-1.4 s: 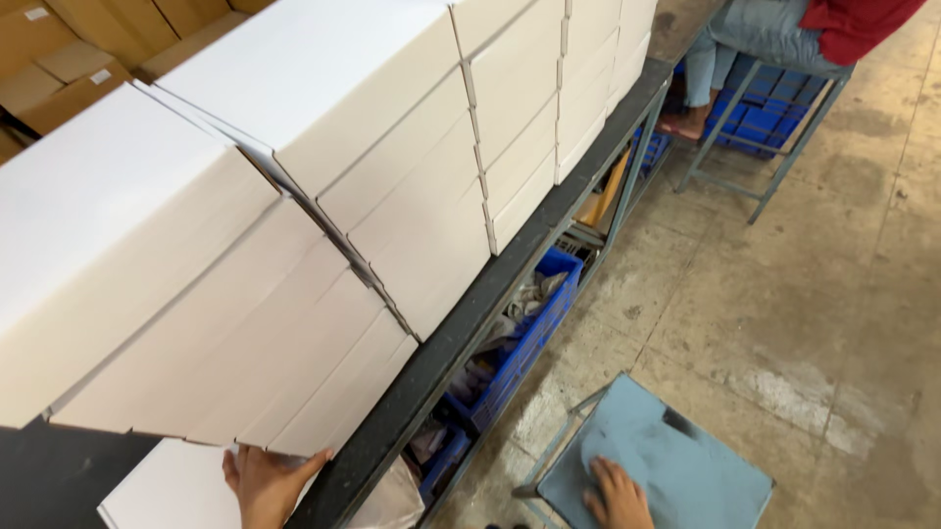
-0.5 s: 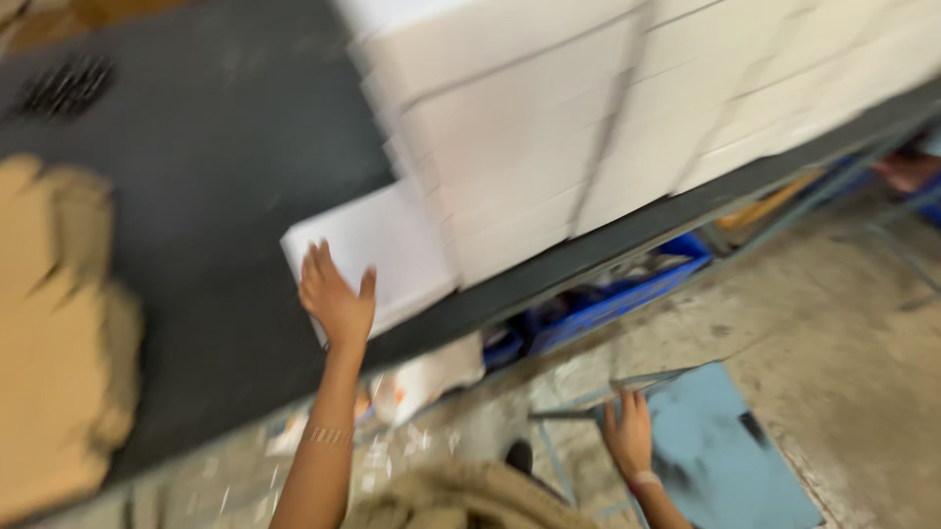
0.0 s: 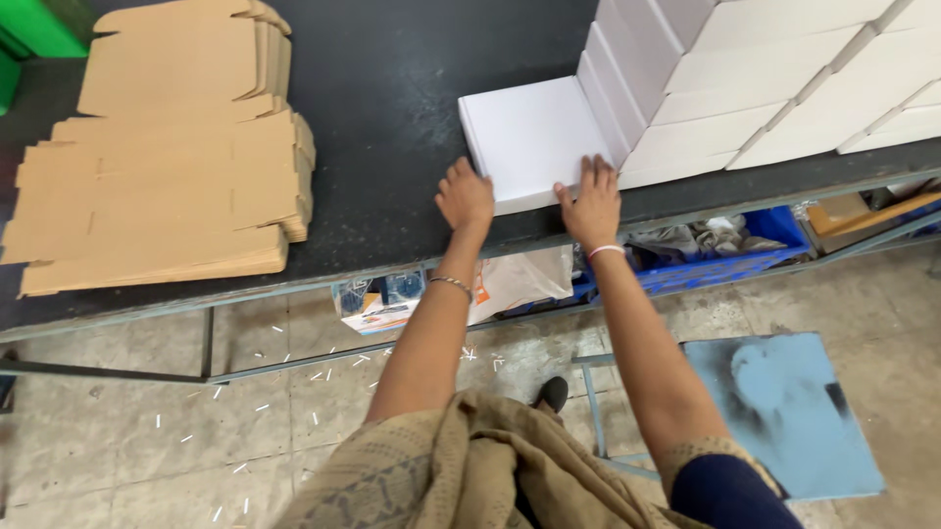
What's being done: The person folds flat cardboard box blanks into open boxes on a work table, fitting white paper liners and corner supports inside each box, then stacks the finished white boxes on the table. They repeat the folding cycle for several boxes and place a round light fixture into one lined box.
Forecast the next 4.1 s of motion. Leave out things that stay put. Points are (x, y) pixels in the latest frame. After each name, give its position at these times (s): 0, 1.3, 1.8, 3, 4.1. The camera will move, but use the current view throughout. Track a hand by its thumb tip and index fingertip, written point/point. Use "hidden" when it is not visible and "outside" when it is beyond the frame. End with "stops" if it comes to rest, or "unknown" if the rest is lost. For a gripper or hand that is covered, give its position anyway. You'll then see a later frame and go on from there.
closed white cardboard box: (532, 143) (498, 201) (510, 212) (595, 112) (518, 124)
brown and white foldable cardboard box: (154, 169) (154, 169) (154, 169) (154, 169) (210, 124)
left hand: (491, 169)/(463, 151) (459, 247)/(444, 247) (475, 256)/(453, 249) (546, 138)/(514, 135) (216, 433)/(218, 425)
right hand: (550, 177)/(584, 145) (574, 205)/(573, 208) (584, 207)/(587, 209) (651, 277)/(642, 273) (251, 200)/(265, 151)

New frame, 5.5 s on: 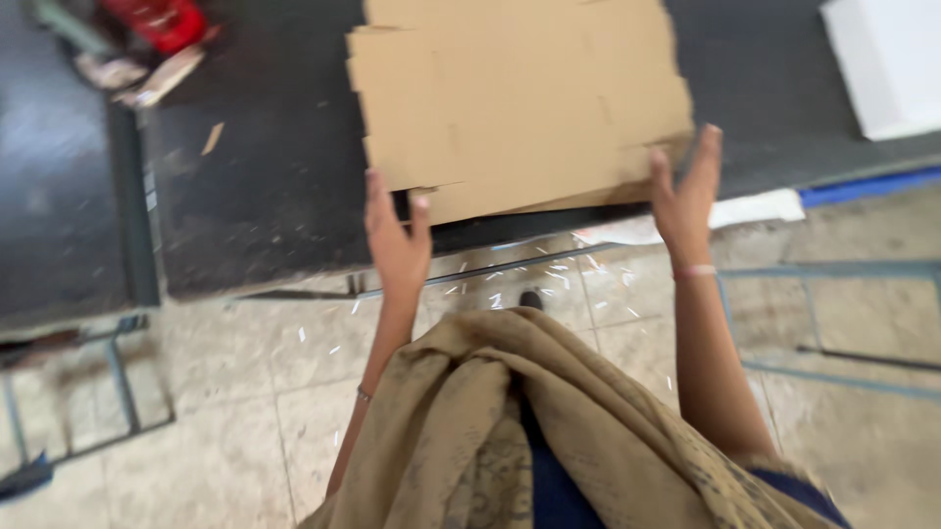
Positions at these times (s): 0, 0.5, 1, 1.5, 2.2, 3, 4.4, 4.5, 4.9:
brown and white foldable cardboard box: (518, 103) (514, 98) (520, 96) (509, 97) (527, 116) (522, 122) (522, 131) (525, 133) (542, 107)
left hand: (422, 199)/(375, 170) (430, 195)/(376, 168) (397, 197)/(363, 181) (435, 196)/(420, 159) (451, 85)/(412, 85) (496, 59)/(483, 39) (481, 216)/(478, 173) (482, 209)/(472, 167) (390, 119)/(386, 103)
right hand: (656, 153)/(711, 124) (638, 131)/(685, 95) (718, 87)/(725, 66) (653, 119)/(654, 77) (623, 41)/(612, 39) (550, 59)/(554, 34) (561, 230)/(552, 208) (555, 202)/(538, 186) (576, 155)/(573, 153)

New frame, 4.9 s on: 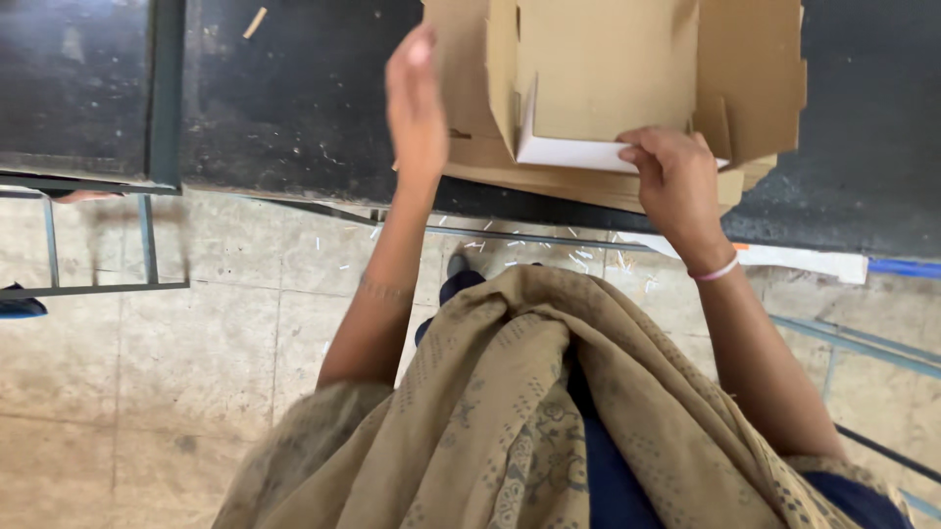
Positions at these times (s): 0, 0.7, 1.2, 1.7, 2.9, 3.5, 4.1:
brown and white foldable cardboard box: (610, 81) (605, 86) (623, 91) (620, 88) (635, 43) (575, 96) (606, 70)
left hand: (424, 46)/(429, 26) outside (549, 9)/outside (529, 18)/outside (548, 106)/(546, 104) (581, 224)/(574, 211) (591, 192)/(555, 178)
right hand: (629, 150)/(626, 147) (607, 171)/(602, 168) (551, 188)/(550, 180) (541, 183)/(570, 152) (587, 156)/(604, 143) (715, 162)/(696, 150) (689, 200)/(685, 138)

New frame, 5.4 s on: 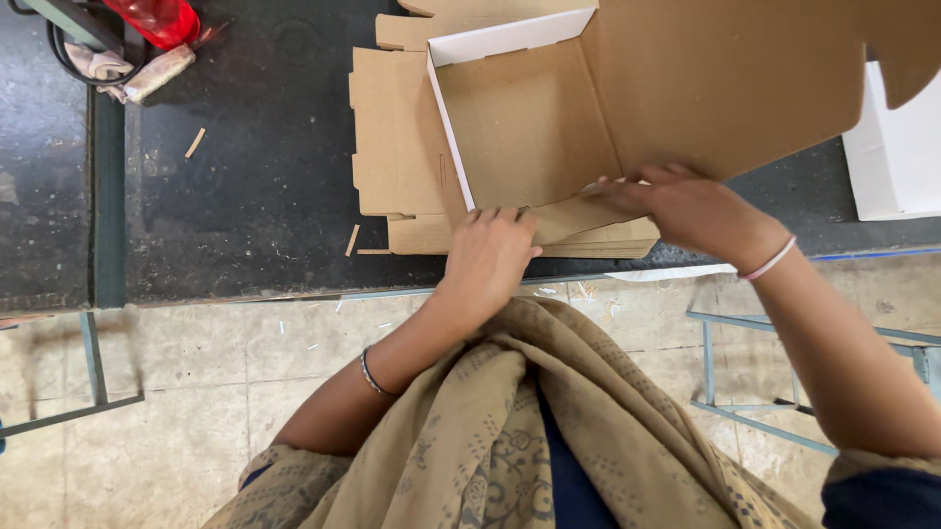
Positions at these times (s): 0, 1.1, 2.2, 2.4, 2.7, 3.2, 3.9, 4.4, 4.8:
brown and white foldable cardboard box: (532, 125) (528, 111) (536, 122) (533, 113) (537, 85) (513, 98) (508, 106) stops
round white light fixture in plastic wrap: hidden hidden outside outside outside outside outside (271, 148) (546, 100)
round white light fixture in plastic wrap: hidden hidden hidden hidden hidden hidden hidden (242, 203) (249, 165)
left hand: (536, 253)/(526, 232) (520, 192)/(526, 172) (520, 211)/(524, 175) (501, 201)/(498, 184) (478, 177)/(463, 142) outside outside (179, 167)/(197, 184) (162, 155)/(165, 164)
right hand: (661, 207)/(602, 180) (582, 189)/(568, 154) (595, 120)/(591, 98) (548, 208)/(541, 183) (593, 161)/(585, 148) (517, 145)/(523, 125) (154, 212)/(147, 169) (336, 165)/(365, 150) (590, 141)/(655, 115)

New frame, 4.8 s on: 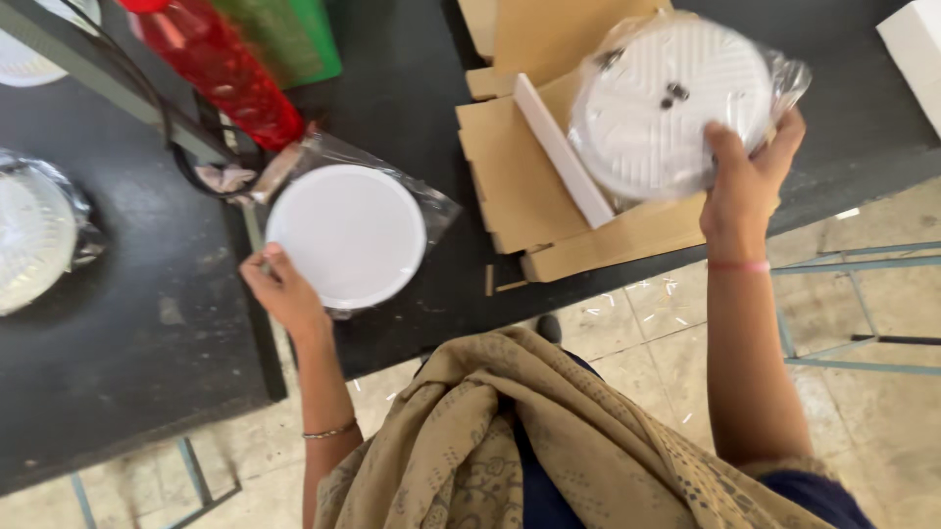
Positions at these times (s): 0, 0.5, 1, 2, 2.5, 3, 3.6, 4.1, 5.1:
brown and white foldable cardboard box: (610, 125) (610, 125) (608, 105) (634, 115) (649, 41) (655, 47) (662, 43) (682, 37) (677, 42)
round white light fixture in plastic wrap: (673, 106) (611, 128) (611, 128) hidden hidden hidden hidden hidden hidden
left hand: (277, 247)/(276, 255) (445, 134)/(386, 110) outside (600, 221)/(581, 161) (564, 9)/outside outside outside (590, 26)/outside (580, 74)/(582, 9)
right hand: (707, 134)/(764, 95) (689, 107)/(713, 75) outside (723, 168)/(700, 93) outside outside outside outside (799, 36)/outside

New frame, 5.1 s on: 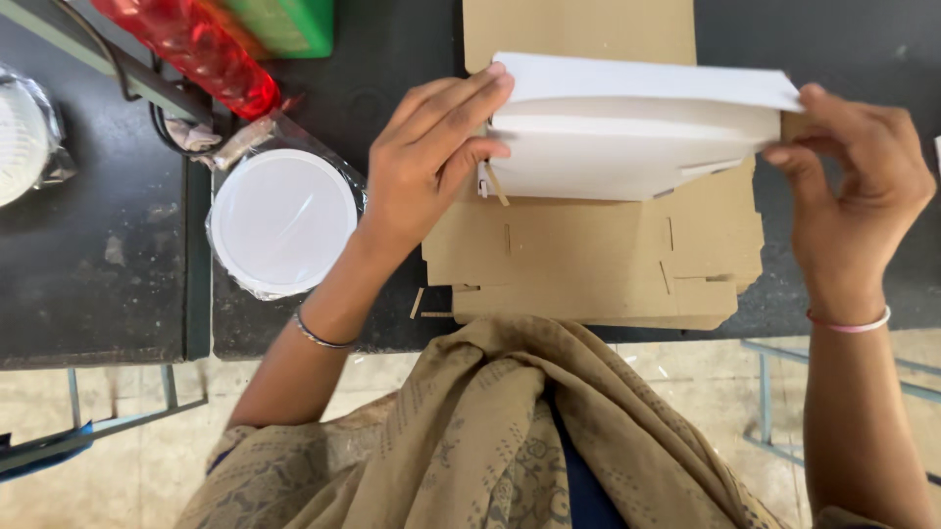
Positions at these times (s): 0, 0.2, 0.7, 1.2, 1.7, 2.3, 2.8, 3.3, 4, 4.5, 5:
brown and white foldable cardboard box: (625, 129) (616, 136) (615, 117) (637, 123) (688, 139) (922, 171) (937, 162) (940, 152) outside stops
left hand: (502, 143)/(500, 83) (512, 138)/(503, 97) (531, 132)/(496, 70) (531, 144)/(513, 40) (663, 164)/(626, 79) (932, 287)/outside outside outside outside (429, 238)/(371, 233) (454, 254)/(415, 231)
right hand: (770, 153)/(793, 105) (739, 166)/(773, 132) (724, 149)/(712, 144) (484, 187)/(491, 198) (579, 243)/(592, 246) (789, 421)/(775, 400) (872, 382)/(855, 363) outside outside (735, 249)/(768, 217) (629, 321)/(628, 288)

